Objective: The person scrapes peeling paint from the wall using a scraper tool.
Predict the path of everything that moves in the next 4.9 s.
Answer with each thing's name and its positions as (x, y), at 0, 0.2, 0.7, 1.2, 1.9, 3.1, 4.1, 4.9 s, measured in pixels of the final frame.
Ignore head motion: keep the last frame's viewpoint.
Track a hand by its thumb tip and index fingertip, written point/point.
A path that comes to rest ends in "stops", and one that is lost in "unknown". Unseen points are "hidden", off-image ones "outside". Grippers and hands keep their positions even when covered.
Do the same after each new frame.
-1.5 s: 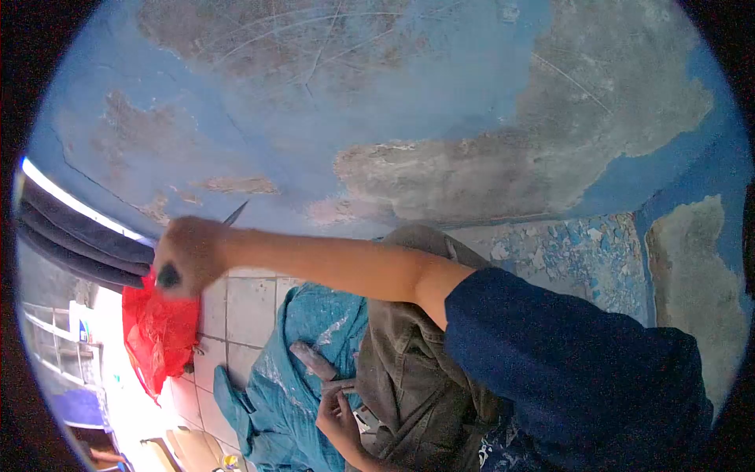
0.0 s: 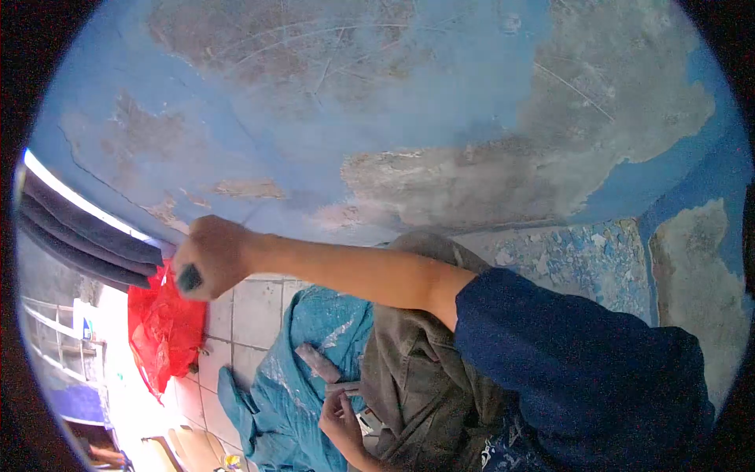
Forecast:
metal scraper with dark green handle: (218, 247) (237, 243) (223, 248) (229, 253) (215, 259) (234, 263) (229, 277) (257, 227)
right hand: (195, 282)/(202, 268) (206, 282)/(212, 272) (204, 284)/(209, 268) (201, 295)/(197, 286) (190, 305)/(183, 290) (207, 305)/(203, 298) (212, 324)/(204, 313) (222, 260)/(220, 249)

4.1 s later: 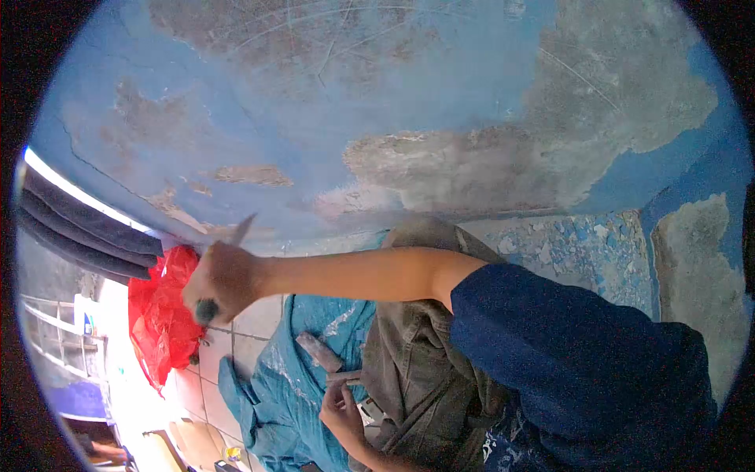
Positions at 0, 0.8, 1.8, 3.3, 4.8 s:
metal scraper with dark green handle: (229, 262) (257, 212) (228, 235) (308, 296) (316, 301)
right hand: (212, 311)/(203, 300) (222, 246)/(220, 234) (202, 276)/(202, 268) (306, 334)/(295, 323) (324, 346)/(315, 326)

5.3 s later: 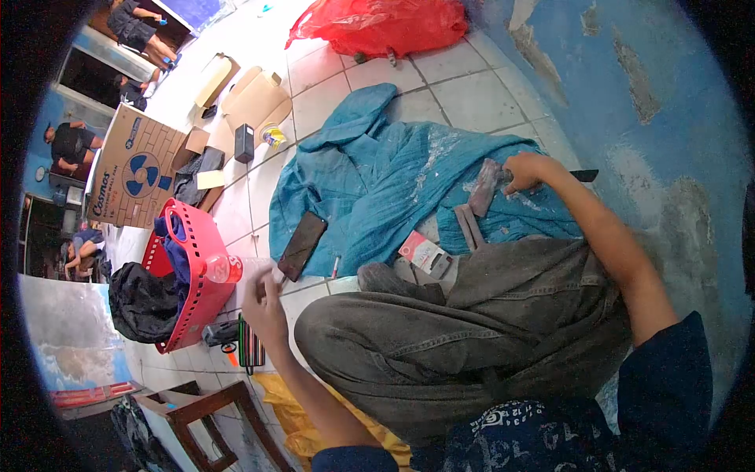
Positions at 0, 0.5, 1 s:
left hand: (272, 278)/(270, 269) (278, 319)/(266, 320) (268, 320)/(254, 319)

